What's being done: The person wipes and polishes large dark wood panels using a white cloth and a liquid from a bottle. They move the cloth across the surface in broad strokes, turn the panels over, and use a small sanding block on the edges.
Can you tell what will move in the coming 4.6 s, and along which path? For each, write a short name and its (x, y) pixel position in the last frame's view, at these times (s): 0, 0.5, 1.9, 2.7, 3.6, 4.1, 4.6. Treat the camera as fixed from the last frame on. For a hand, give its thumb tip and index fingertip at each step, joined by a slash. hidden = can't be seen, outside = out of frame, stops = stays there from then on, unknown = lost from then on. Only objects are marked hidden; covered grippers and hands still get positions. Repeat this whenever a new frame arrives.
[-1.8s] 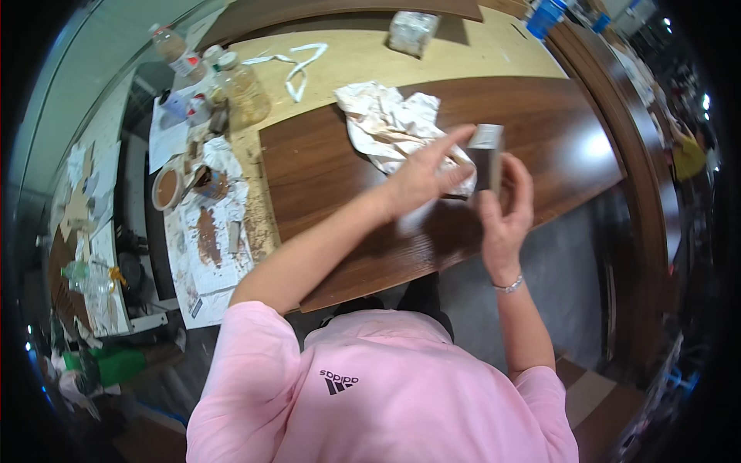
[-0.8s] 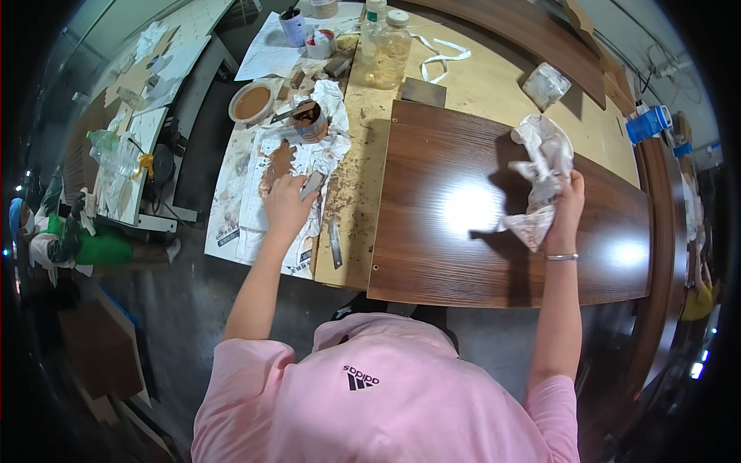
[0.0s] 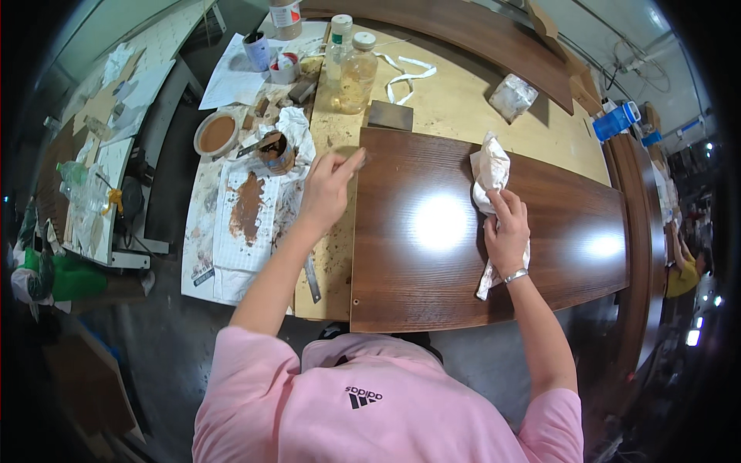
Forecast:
small gray-brown sanding block: (345, 160) (347, 223) (344, 179) (234, 215) (233, 207) (328, 214) (343, 149)
left hand: (344, 168)/(361, 149) (331, 233)/(354, 211) (331, 190)/(352, 171) (235, 219)/(234, 205) (234, 208)/(233, 195) (324, 216)/(326, 191) (339, 152)/(347, 133)

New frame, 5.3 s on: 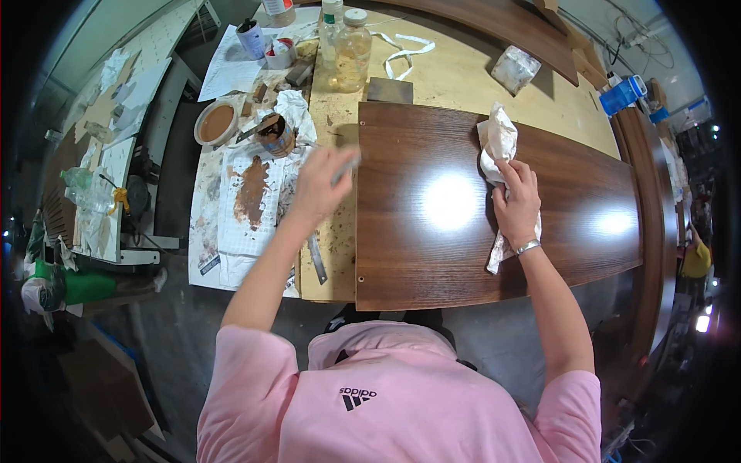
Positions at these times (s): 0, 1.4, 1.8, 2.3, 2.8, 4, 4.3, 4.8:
stained white cloth: (499, 164) (462, 199) (462, 224) (395, 262) (385, 135) (362, 102) (382, 94) (388, 136)
small gray-brown sanding block: (346, 167) (392, 249) (528, 227) (506, 221) (506, 227) (515, 224) (514, 226) (519, 211)
left hand: (344, 175)/(354, 153) (371, 253)/(380, 239) (475, 218)/(473, 197) (371, 305)/(394, 304) (358, 128)/(366, 122) (368, 95)/(360, 88) (419, 116)/(421, 110) (407, 180)/(415, 175)
right hand: (502, 188)/(500, 163) (460, 235)/(456, 201) (532, 231)/(524, 217) (503, 220)/(505, 218) (510, 222)/(510, 220) (514, 224)/(515, 219) (515, 226)/(517, 222) (518, 216)/(519, 211)

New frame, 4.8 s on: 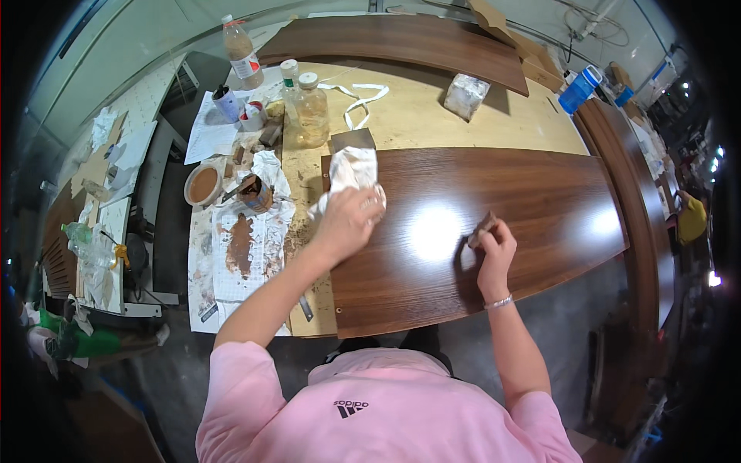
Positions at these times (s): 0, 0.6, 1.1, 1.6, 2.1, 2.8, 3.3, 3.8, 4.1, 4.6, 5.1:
stained white cloth: (351, 183) (360, 211) (370, 202) (371, 202) (438, 181) (439, 174) (427, 175) (422, 169) (416, 166) (418, 163) (422, 164)
small gray-brown sanding block: (482, 229) (330, 144) (391, 146) (489, 148) (511, 146) (584, 155) (594, 166) (613, 220) (622, 263) (609, 263) (622, 255)
left hand: (373, 220)/(379, 214) (395, 250)/(400, 241) (395, 253)/(400, 245) (393, 253)/(397, 246) (453, 221)/(458, 214) (449, 211)/(456, 202) (437, 213)/(441, 202) (431, 207)/(434, 197) (423, 200)/(425, 192) (426, 195)/(426, 187) (428, 197)/(430, 189)
right hand: (481, 234)/(481, 229) (335, 152)/(335, 149) (392, 155)/(396, 154) (490, 149)/(491, 149) (511, 149)/(511, 149) (585, 159)/(582, 157) (593, 166)/(592, 164) (613, 221)/(612, 214) (622, 265)/(622, 257) (607, 263)/(610, 258) (620, 255)/(623, 252)

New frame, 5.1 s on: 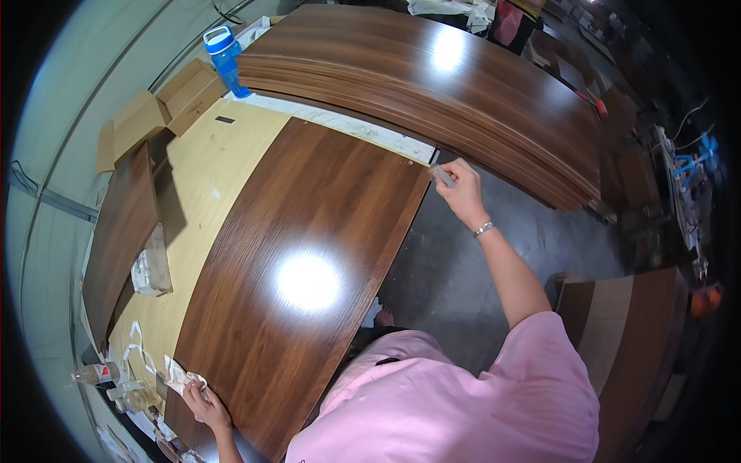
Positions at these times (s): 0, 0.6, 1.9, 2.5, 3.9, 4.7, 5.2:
stained white cloth: (183, 379) (183, 378) (185, 382) (177, 396) stops
small gray-brown sanding block: (442, 176) (436, 185) (381, 301) (296, 436) (289, 439) (328, 385) (366, 320)
left hand: (206, 392)/(202, 387) (208, 391)/(204, 385) (208, 389)/(200, 381) (202, 398)/(193, 393) (204, 397)/(196, 392) (203, 404)/(197, 399) (203, 406)/(196, 401)
right hand: (439, 179)/(441, 170) (434, 191)/(435, 182) (382, 303)/(376, 294) (304, 437)/(295, 436) (299, 441)/(291, 441) (332, 388)/(327, 383) (364, 323)/(364, 314)

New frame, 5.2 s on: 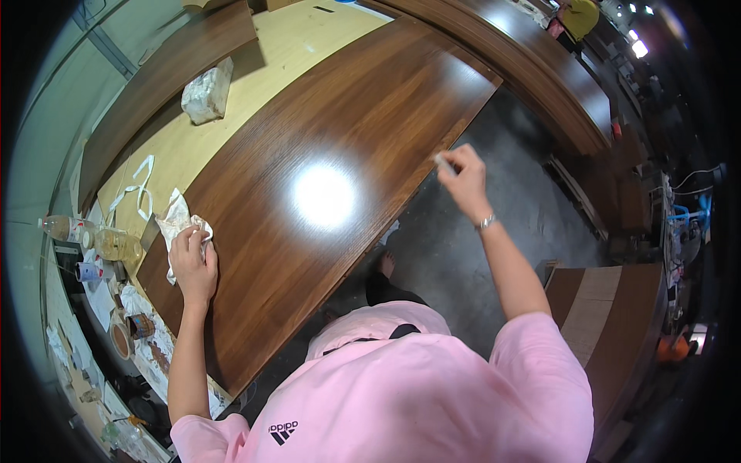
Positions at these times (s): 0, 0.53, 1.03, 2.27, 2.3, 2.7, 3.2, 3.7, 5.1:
stained white cloth: (181, 227) (183, 224) (184, 223) (425, 138) (414, 157) (459, 133) (244, 376) (229, 389) (274, 295)
small gray-brown sanding block: (443, 163) (413, 212) (387, 232) (526, 210) (526, 206) (507, 122) (423, 131) (392, 134) (392, 144)
left hand: (207, 246)/(203, 235) (207, 243)/(203, 232) (207, 242)/(204, 230) (443, 183)/(453, 173) (429, 208)/(437, 200) (458, 141)/(455, 109) (239, 381)/(220, 372) (226, 397)/(211, 397) (325, 307)/(313, 292)
right hand: (441, 165)/(442, 157) (411, 217)/(411, 207) (386, 242)/(385, 232) (523, 214)/(526, 207) (523, 210)/(527, 203) (505, 119)/(505, 112) (420, 129)/(415, 121) (390, 129)/(383, 125) (391, 139)/(383, 131)

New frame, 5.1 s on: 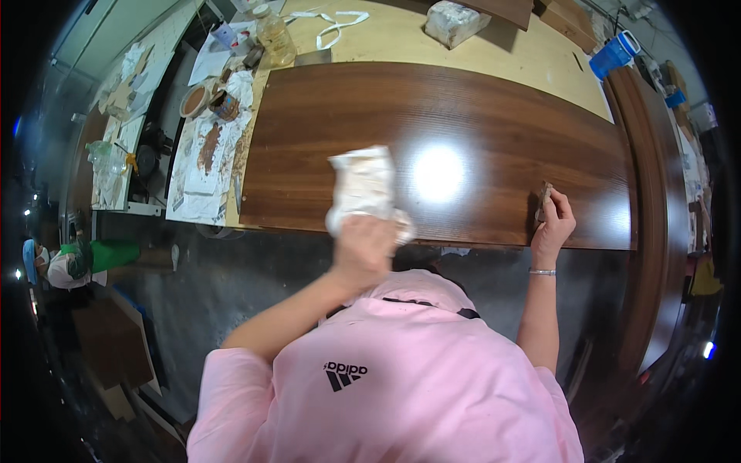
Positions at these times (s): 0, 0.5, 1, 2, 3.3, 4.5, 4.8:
stained white cloth: (366, 197) (453, 164) (382, 185) (343, 179) (365, 202) (337, 212) (340, 203)
left hand: (389, 246)/(395, 227) (453, 212)/(469, 189) (397, 227)/(408, 217) (385, 197)/(386, 193) (381, 243)/(392, 239) (365, 247)/(378, 233) (363, 241)/(375, 232)

